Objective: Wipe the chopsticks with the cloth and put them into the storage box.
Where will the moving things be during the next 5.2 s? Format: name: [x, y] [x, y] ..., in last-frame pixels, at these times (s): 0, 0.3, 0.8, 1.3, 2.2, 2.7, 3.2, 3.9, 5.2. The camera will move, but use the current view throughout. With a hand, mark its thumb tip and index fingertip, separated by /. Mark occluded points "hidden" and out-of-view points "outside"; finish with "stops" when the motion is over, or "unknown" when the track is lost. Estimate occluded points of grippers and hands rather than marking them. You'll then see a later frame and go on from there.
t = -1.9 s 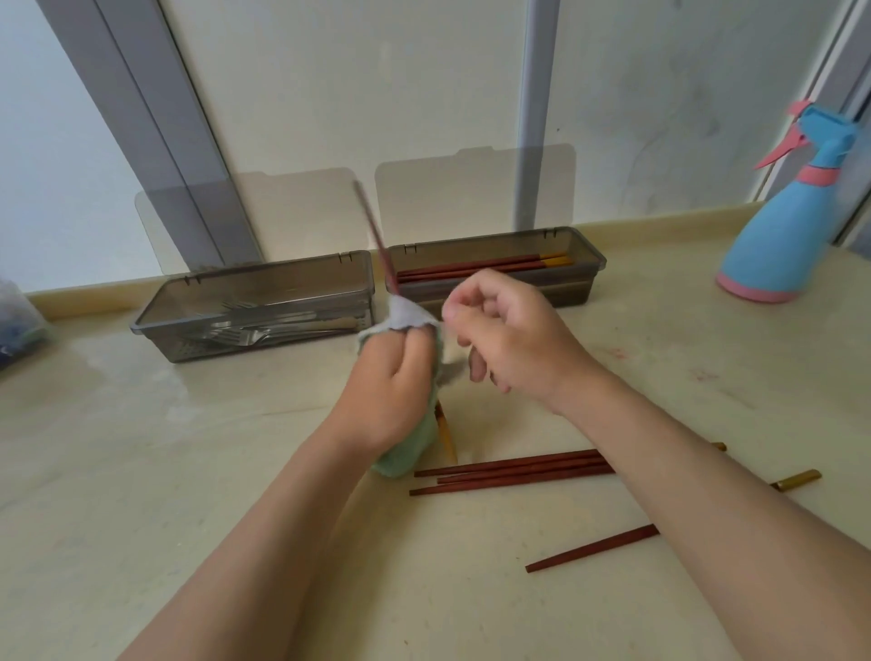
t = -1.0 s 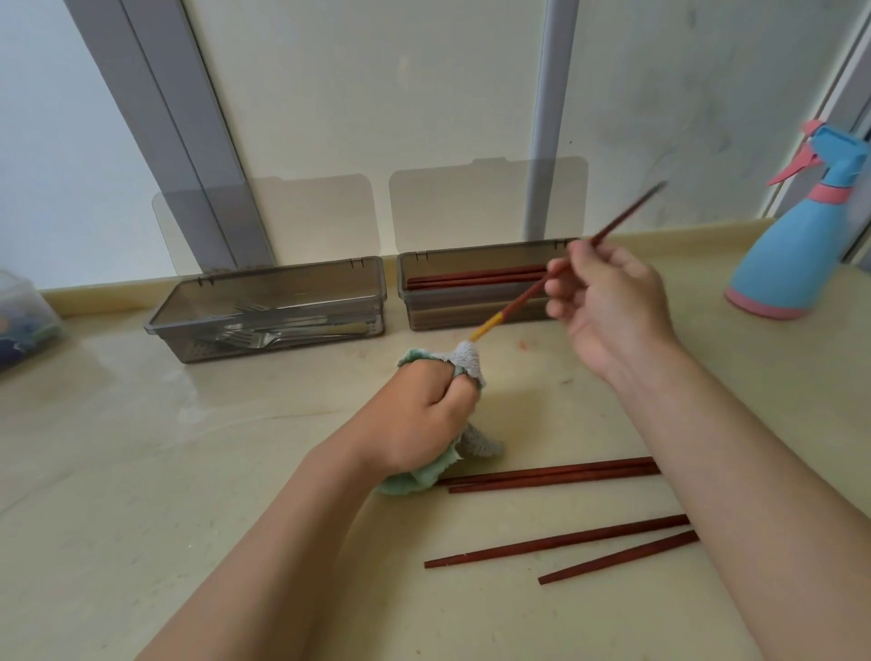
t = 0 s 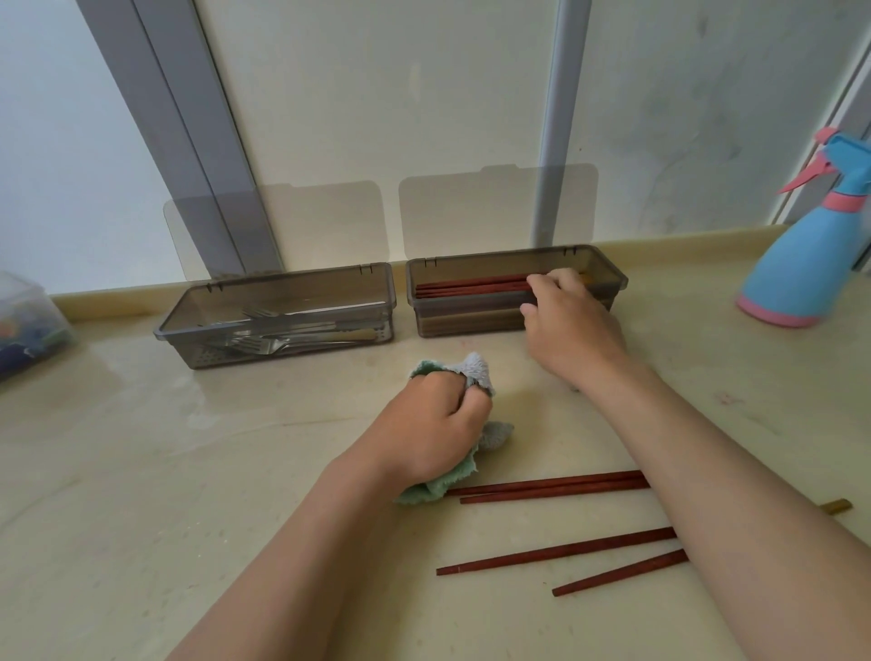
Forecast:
red chopstick with gold end: [585, 478] [585, 478] [592, 482] [557, 377] [451, 368] [415, 319] [532, 345] [529, 273] hidden
red chopstick with gold end: [596, 488] [596, 488] [596, 488] [596, 488] [596, 488] [596, 488] [596, 488] [596, 488] [568, 388]
green and grey cloth: [456, 425] [439, 415] [431, 409] [427, 393] [417, 380] [434, 394] [471, 447] [454, 431] [419, 394]
left hand: [481, 379]/[452, 425] [453, 351]/[444, 401] [434, 351]/[422, 393] [415, 330]/[458, 372] [369, 304]/[412, 335] [436, 329]/[443, 376] [520, 397]/[480, 440] [482, 392]/[446, 426] [421, 334]/[454, 385]
right hand: [529, 298]/[531, 287] [520, 390]/[523, 400] [518, 482]/[521, 480] [500, 345]/[502, 356] [463, 375]/[457, 382] [470, 353]/[476, 385] [565, 280]/[557, 291] [536, 269]/[546, 268] [501, 353]/[503, 364]

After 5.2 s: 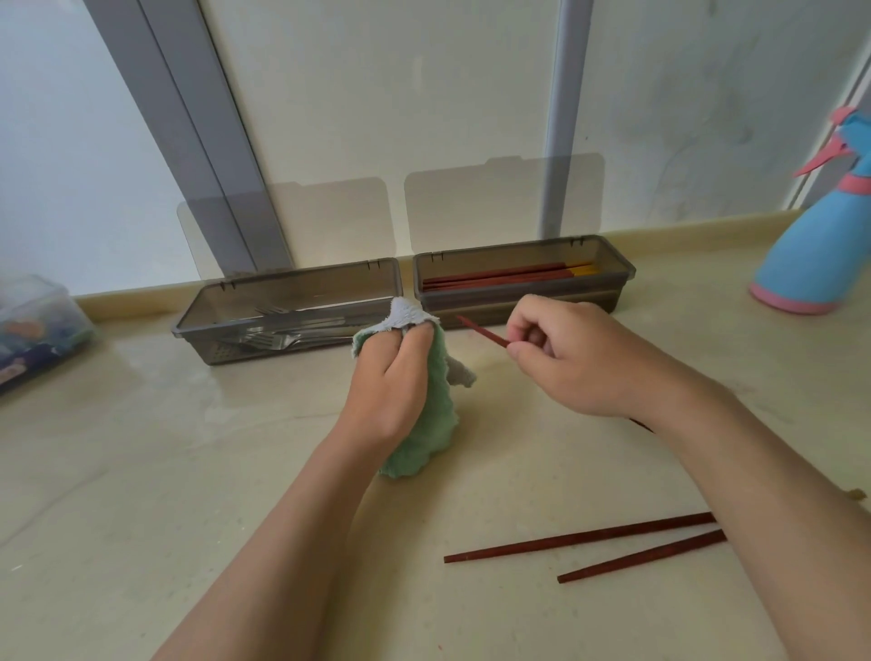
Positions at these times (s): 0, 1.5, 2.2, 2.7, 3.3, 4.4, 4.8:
red chopstick with gold end: [572, 377] [402, 301] [543, 328] [572, 246] [515, 274] hidden hidden
red chopstick with gold end: [599, 534] [599, 534] [599, 534] [599, 534] [599, 534] [592, 528] [580, 387]
green and grey cloth: [425, 386] [437, 380] [484, 437] [462, 419] [459, 418] [426, 389] [427, 384]
left hand: [426, 327]/[459, 376] [434, 312]/[436, 367] [525, 385]/[485, 434] [484, 366]/[453, 413] [483, 363]/[450, 411] [422, 320]/[426, 365] [417, 318]/[430, 369]
right hand: [505, 344]/[507, 355] [461, 376]/[465, 397] [571, 268]/[559, 279] [574, 248]/[561, 227] [563, 291]/[551, 282] [515, 527]/[516, 521] [502, 338]/[502, 344]

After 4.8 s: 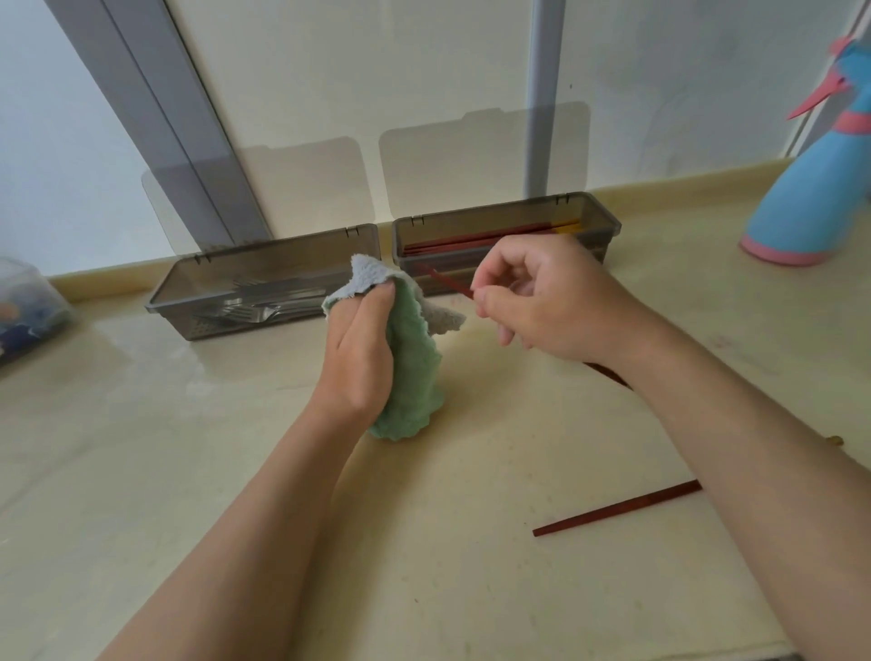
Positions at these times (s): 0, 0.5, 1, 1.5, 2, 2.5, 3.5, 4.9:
red chopstick with gold end: [558, 345] [462, 323] [405, 314] [370, 269] [468, 304] [626, 148] [498, 233] hidden
green and grey cloth: [401, 348] [360, 328] [400, 341] [418, 348] [455, 390] [452, 393] [446, 381] [426, 366]
left hand: [389, 279]/[403, 332] [308, 257]/[366, 283] [356, 262]/[400, 308] [401, 273]/[414, 328] [488, 329]/[462, 385] [488, 334]/[454, 379] [476, 316]/[443, 365] [443, 303]/[430, 355]
right hand: [477, 297]/[476, 303] [467, 331]/[461, 339] [427, 341]/[438, 367] [427, 348]/[444, 372] [468, 282]/[463, 305] [609, 164]/[600, 169] [514, 233]/[526, 240] [520, 465]/[530, 448]

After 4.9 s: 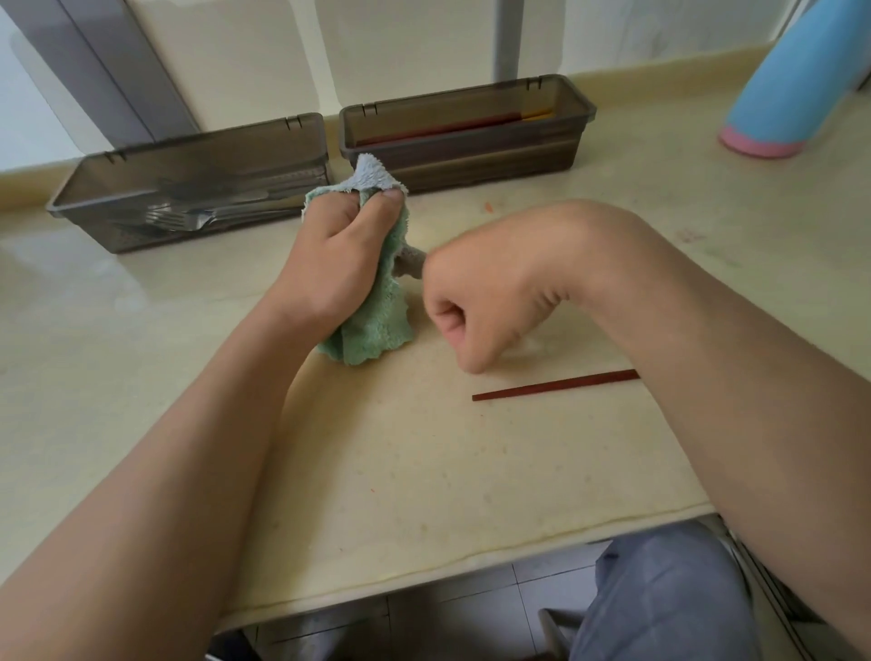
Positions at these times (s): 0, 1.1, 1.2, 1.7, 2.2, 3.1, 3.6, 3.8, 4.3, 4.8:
red chopstick with gold end: [626, 375] [535, 251] [532, 247] [469, 187] [387, 214] [406, 201] [612, 7] [518, 47] [444, 119] hidden
green and grey cloth: [378, 266] [344, 249] [337, 246] [357, 247] [365, 250] [404, 297] [414, 311] [410, 311] [390, 271] [376, 162]
left hand: [393, 191]/[382, 253] [322, 165]/[326, 218] [310, 161]/[320, 210] [324, 153]/[377, 205] [335, 148]/[363, 220] [435, 212]/[409, 276] [443, 241]/[401, 283] [437, 234]/[395, 277] [392, 179]/[394, 232] [314, 73]/[375, 45]
right hand: [478, 362]/[489, 344] [484, 275]/[485, 261] [483, 251]/[487, 237] [442, 184]/[449, 196] [376, 203]/[385, 210] [402, 160]/[398, 188] [599, 19]/[576, 22] [528, 53]/[511, 49] [471, 100]/[475, 131] [403, 128]/[361, 177]

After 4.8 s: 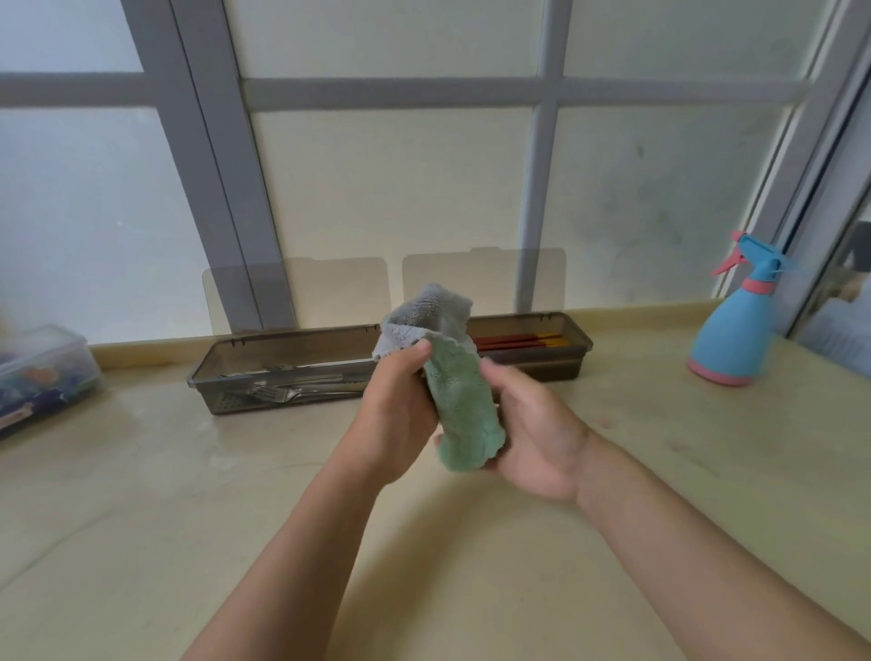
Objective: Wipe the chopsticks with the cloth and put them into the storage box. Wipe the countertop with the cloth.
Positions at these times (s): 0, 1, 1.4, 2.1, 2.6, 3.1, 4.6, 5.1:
green and grey cloth: [446, 377] [245, 396] outside hidden hidden hidden hidden hidden
grey and white striped cloth: hidden hidden hidden hidden hidden hidden [449, 498] [556, 517]
left hand: [430, 341]/[465, 326] [73, 326]/[156, 317] outside unknown
right hand: [472, 365]/[435, 386] [282, 462]/[305, 418] outside unknown

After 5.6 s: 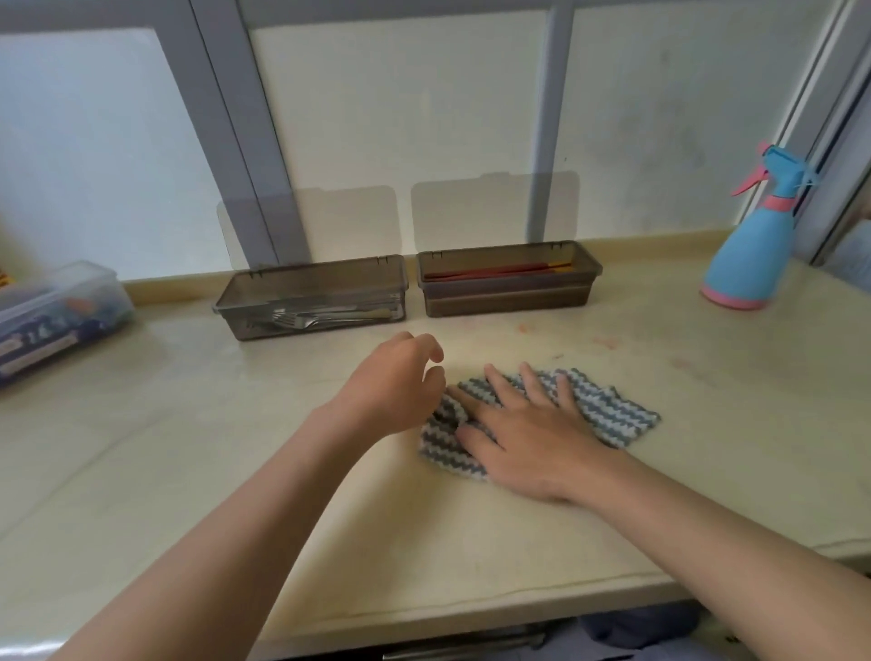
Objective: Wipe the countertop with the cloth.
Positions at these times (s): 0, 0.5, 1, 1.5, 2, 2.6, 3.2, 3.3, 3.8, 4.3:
grey and white striped cloth: [538, 420] [592, 373] [512, 388] [435, 463] [498, 430] [527, 391] [403, 378] [395, 371] [248, 454] [273, 404]
left hand: [436, 363]/[438, 353] [356, 381]/[350, 354] [356, 382]/[347, 354] [359, 382]/[349, 353] [358, 380]/[349, 351] [360, 384]/[351, 356] [276, 393]/[279, 367] [240, 399]/[250, 378] [187, 408]/[233, 386] [173, 421]/[192, 395]
right hand: [456, 422]/[448, 378] [530, 363]/[521, 336] [503, 376]/[486, 346] [379, 486]/[359, 438] [446, 454]/[423, 414] [486, 391]/[467, 363] [381, 367]/[365, 347] [360, 364]/[347, 344] [222, 448]/[202, 434] [205, 422]/[237, 374]

